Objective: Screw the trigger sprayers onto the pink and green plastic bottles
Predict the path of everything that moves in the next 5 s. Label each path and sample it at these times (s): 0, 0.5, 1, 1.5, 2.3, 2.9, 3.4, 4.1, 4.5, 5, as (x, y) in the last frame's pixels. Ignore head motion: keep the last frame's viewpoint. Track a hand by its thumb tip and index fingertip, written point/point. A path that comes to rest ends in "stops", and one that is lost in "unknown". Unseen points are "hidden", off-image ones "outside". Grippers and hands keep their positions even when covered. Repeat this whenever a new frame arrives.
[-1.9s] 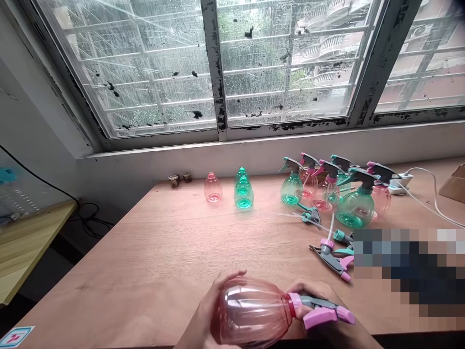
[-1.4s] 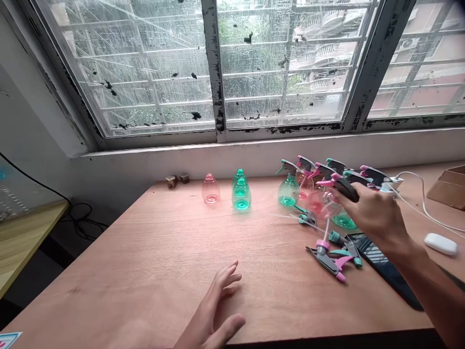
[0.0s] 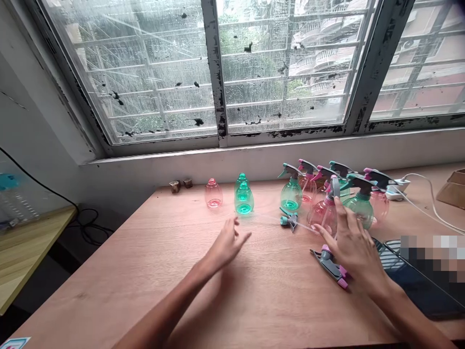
green plastic bottle: (244, 200) (244, 197) (233, 233) (226, 279) (207, 312) (222, 306) (234, 309) (254, 343) outside (270, 346)
teal and grey trigger sprayer: (289, 220) (289, 220) (284, 220) (279, 252) (306, 250) (298, 258) (290, 275) (311, 290) (326, 299) (324, 294)
left hand: (250, 233)/(242, 218) (245, 194)/(241, 188) (237, 238)/(225, 217) (238, 297)/(216, 258) (185, 283)/(208, 273) (207, 285)/(216, 270) (218, 294)/(221, 270) (238, 328)/(228, 267) outside/(241, 267) (252, 340)/(230, 261)
right hand: (318, 223)/(334, 199) (314, 215)/(328, 189) (292, 225)/(278, 213) (281, 266)/(269, 253) (301, 263)/(296, 250) (294, 277)/(292, 263) (286, 292)/(280, 270) (291, 302)/(288, 287) (300, 305)/(302, 293) (300, 307)/(300, 292)

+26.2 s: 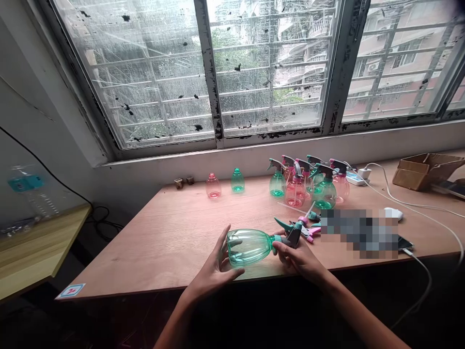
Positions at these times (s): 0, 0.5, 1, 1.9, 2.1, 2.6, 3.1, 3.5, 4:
right hand: (274, 242)/(275, 240) (275, 242)/(275, 239) (276, 239)/(277, 241) (276, 239)/(279, 241) (276, 238)/(280, 242) (276, 240)/(279, 240) (276, 240)/(279, 240) (282, 233)/(281, 240) (280, 234)/(282, 243)

